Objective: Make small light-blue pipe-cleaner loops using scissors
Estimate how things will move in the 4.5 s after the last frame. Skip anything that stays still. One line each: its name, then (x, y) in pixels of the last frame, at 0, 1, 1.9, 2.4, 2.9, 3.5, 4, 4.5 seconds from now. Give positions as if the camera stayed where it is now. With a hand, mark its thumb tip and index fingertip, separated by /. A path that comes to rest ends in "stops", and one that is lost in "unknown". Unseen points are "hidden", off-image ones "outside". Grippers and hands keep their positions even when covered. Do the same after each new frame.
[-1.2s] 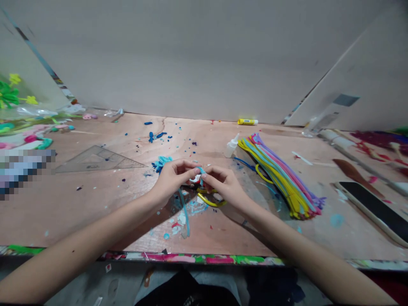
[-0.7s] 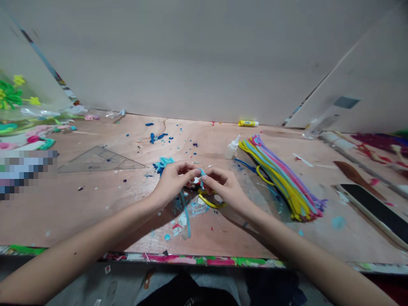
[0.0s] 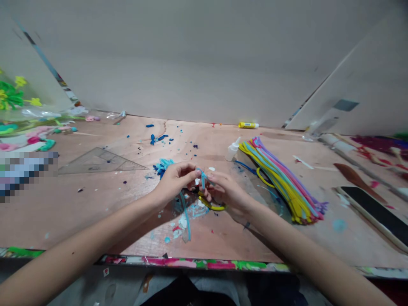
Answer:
left hand: (203, 172)/(201, 176) (206, 179)/(204, 184) (204, 175)/(201, 180) (207, 177)/(205, 181) (206, 182)/(204, 185) (201, 181)/(199, 187) (202, 180)/(201, 183) (202, 181)/(199, 187)
right hand: (204, 176)/(201, 184) (203, 188)/(203, 190) (204, 178)/(204, 183) (208, 184)/(206, 188) (202, 189)/(204, 193) (202, 189)/(203, 191) (201, 182)/(202, 189) (202, 186)/(203, 189)

